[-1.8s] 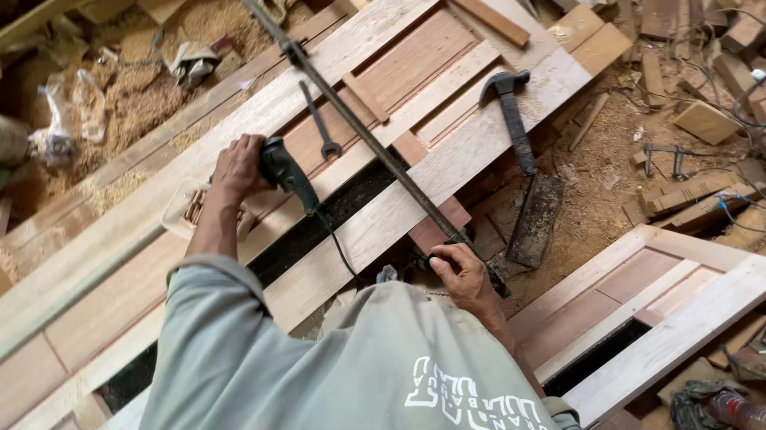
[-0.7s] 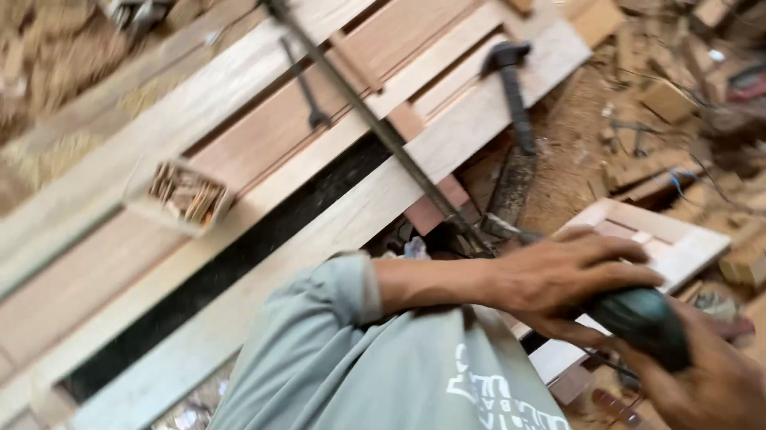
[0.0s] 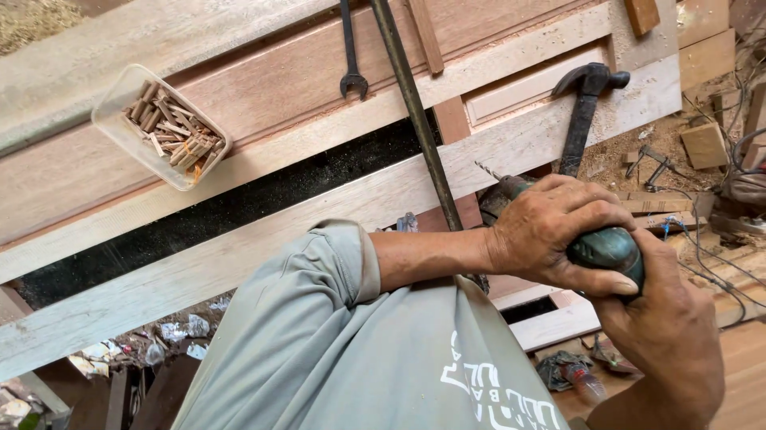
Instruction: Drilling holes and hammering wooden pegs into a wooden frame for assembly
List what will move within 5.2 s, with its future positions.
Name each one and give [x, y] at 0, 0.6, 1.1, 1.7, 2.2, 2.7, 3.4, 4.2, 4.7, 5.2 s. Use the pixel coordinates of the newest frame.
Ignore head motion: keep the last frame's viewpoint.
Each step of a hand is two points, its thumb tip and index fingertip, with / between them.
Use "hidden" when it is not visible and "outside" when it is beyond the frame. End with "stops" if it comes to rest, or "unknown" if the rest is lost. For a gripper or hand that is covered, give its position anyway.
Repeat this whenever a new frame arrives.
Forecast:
green corded electric drill: [589, 242] [560, 188] [566, 186] [566, 170] [567, 164] [557, 160] [551, 161] [553, 165] [573, 96] [558, 82]
left hand: [626, 288]/[627, 221] [591, 210]/[584, 153] [596, 206]/[587, 152] [593, 182]/[586, 135] [599, 176]/[589, 132] [586, 170]/[572, 125] [578, 171]/[565, 131] [580, 169]/[569, 130] [610, 92]/[586, 48] [588, 75]/[563, 34]
right hand: [602, 289]/[632, 225] [580, 226]/[598, 171] [581, 229]/[606, 171] [574, 213]/[603, 153] [590, 209]/[600, 143] [576, 205]/[593, 144] [560, 203]/[581, 150] [566, 207]/[582, 153] [601, 141]/[619, 86] [586, 130]/[603, 62]

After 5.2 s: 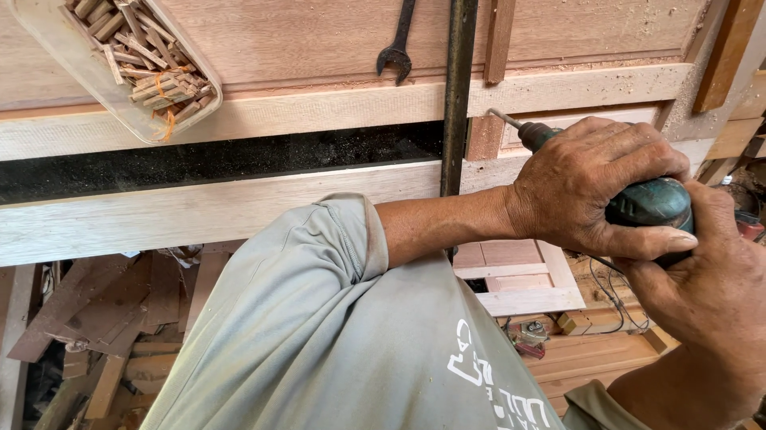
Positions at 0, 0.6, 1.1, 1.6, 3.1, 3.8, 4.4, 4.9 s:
green corded electric drill: [632, 197] [636, 180] [619, 167] [620, 169] [617, 167] [627, 349] [560, 310] [515, 283]
left hand: [684, 241]/[679, 174] [687, 213]/[680, 153] [665, 196]/[663, 139] [665, 193]/[657, 143] [665, 190]/[656, 139] [632, 387]/[682, 334] [229, 139]/[210, 120] [53, 60]/[26, 49]
right hand: [626, 242]/[681, 184] [628, 227]/[682, 172] [622, 218]/[664, 150] [619, 214]/[659, 148] [615, 213]/[648, 146] [590, 350]/[644, 350] unknown

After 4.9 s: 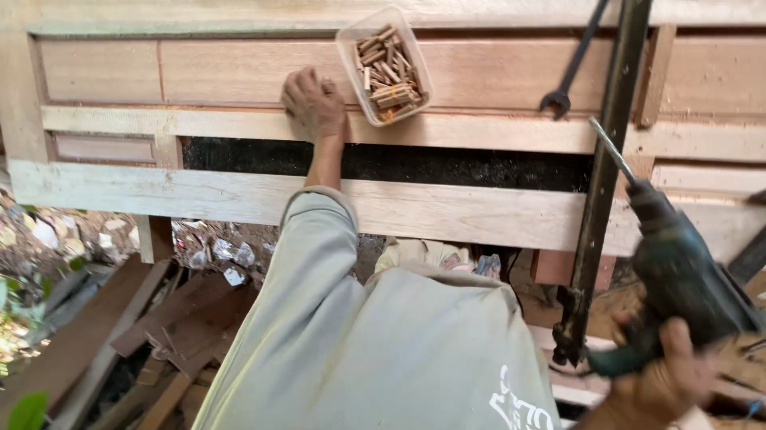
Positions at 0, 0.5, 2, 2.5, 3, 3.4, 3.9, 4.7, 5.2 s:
green corded electric drill: [680, 281] [516, 49] [503, 39] stops
small wooden peg: hidden hidden hidden [362, 45] [405, 94] [390, 80] hidden hidden hidden
small wooden peg: hidden hidden hidden hidden hidden hidden hidden [357, 42] [423, 85]
left hand: [324, 81]/[313, 73] [316, 78]/[303, 68] [309, 69]/[298, 61] [308, 64]/[298, 59] [321, 71]/[303, 62] [320, 71]/[303, 59] [316, 67]/[300, 57] [318, 65]/[301, 55] [324, 71]/[305, 59]
right hand: [671, 323]/[698, 297] [521, 69]/[503, 76] [373, 61]/[382, 53] [364, 53]/[363, 48] [407, 97]/[404, 91] [395, 80]/[399, 76] [363, 71]/[370, 62] [361, 43]/[358, 37] [423, 95]/[425, 77]

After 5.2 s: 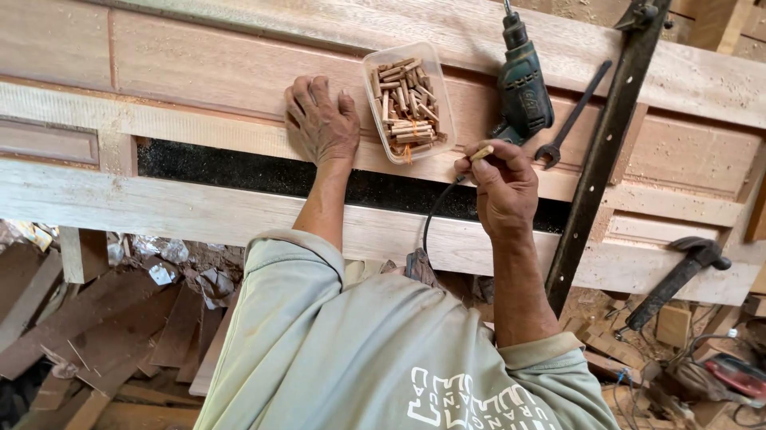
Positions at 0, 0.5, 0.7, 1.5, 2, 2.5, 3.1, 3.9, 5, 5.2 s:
black claw hammer: [677, 276] [677, 276] [677, 276] [677, 276] [677, 276] [677, 276] [677, 276] [681, 266] [531, 287] [515, 290]
flat brown wood strip: [759, 215] [759, 215] [759, 215] hidden hidden hidden [492, 250] [496, 261] [481, 241] [475, 242]
small wooden peg: [480, 153] [503, 195] [521, 215] [608, 311] [621, 318] [571, 303] [495, 282] [494, 269] [495, 273] [484, 272]
left hand: [345, 96]/[325, 80] [345, 97]/[326, 85] [343, 93]/[328, 81] [605, 316]/[610, 308] [624, 324]/[617, 314] [571, 306]/[568, 298] [498, 289]/[492, 279] [492, 275]/[487, 273] [494, 277]/[490, 275] [482, 276]/[478, 273]
right hand: [478, 162]/[484, 146] [506, 206]/[515, 194] [521, 229]/[528, 217] [633, 307]/[632, 297] unknown

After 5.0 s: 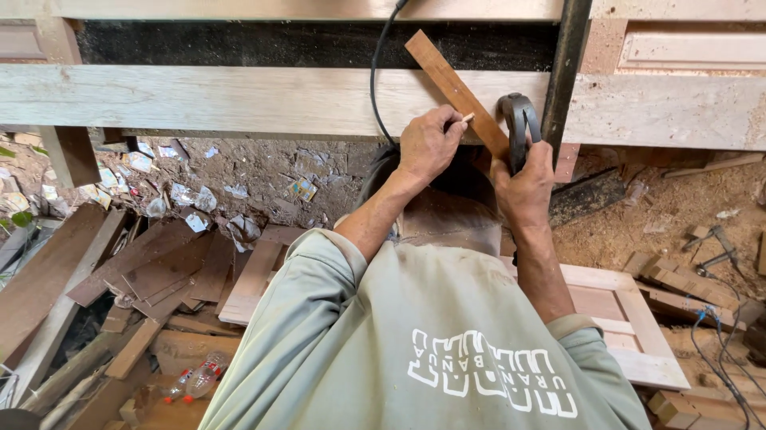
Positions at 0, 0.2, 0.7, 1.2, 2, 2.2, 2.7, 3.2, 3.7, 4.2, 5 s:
black claw hammer: [519, 137] [498, 144] [485, 146] [491, 138] [476, 145] [487, 145] [479, 150] [486, 146] [500, 162] [496, 164] [633, 162]
small wooden peg: [467, 118] [454, 121] [446, 121] [444, 121] [444, 125] [444, 126] [443, 128] [445, 129] [430, 130] [449, 129] [556, 53]
left hand: [464, 123]/[462, 124] [451, 126]/[448, 125] [441, 126]/[438, 125] [441, 125]/[439, 126] [442, 132]/[438, 130] [442, 133]/[437, 133] [442, 132]/[438, 128] [443, 135]/[440, 135] [434, 131]/[434, 128] [449, 133]/[453, 121] [619, 25]/[615, 15]
right hand: [498, 163]/[523, 138] [474, 170]/[502, 145] [477, 167]/[491, 140] [481, 161]/[494, 131] [472, 167]/[480, 140] [479, 166]/[488, 141] [472, 167]/[480, 144] [478, 174]/[489, 143] [480, 175]/[508, 150] [474, 188]/[482, 185] [620, 178]/[619, 177]

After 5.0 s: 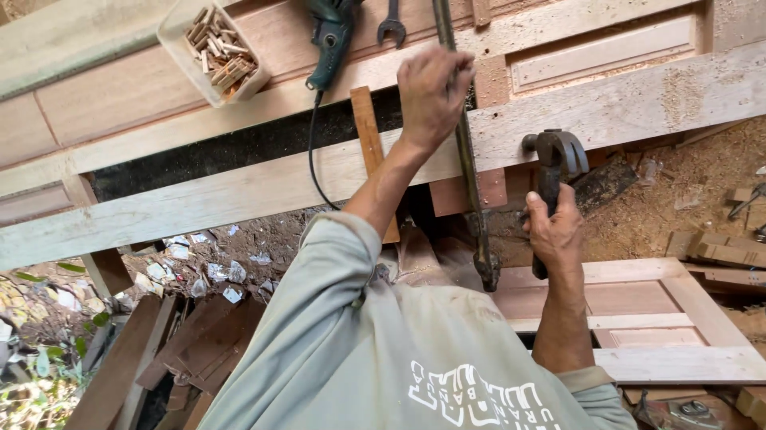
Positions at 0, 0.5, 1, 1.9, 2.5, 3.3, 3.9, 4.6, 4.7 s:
black claw hammer: [551, 173] [565, 173] [567, 171] [554, 70] [529, 38] [514, 51] [516, 38] [549, 50] [509, 55]
small wooden peg: [440, 101] [487, 42] [487, 44] [483, 47] [478, 48] [478, 51] [478, 51] [478, 51] hidden
left hand: [474, 70]/[470, 62] [489, 43]/[491, 35] [489, 45]/[490, 38] [490, 49]/[491, 40] [484, 48]/[484, 46] [402, 111]/[378, 79] stops
right hand: [534, 194]/[540, 190] [548, 192]/[549, 194] [550, 191]/[554, 196] [556, 106]/[574, 65] [531, 83]/[543, 41] [522, 86]/[525, 50] [526, 84]/[531, 48] [544, 98]/[554, 66] [519, 90]/[517, 60]

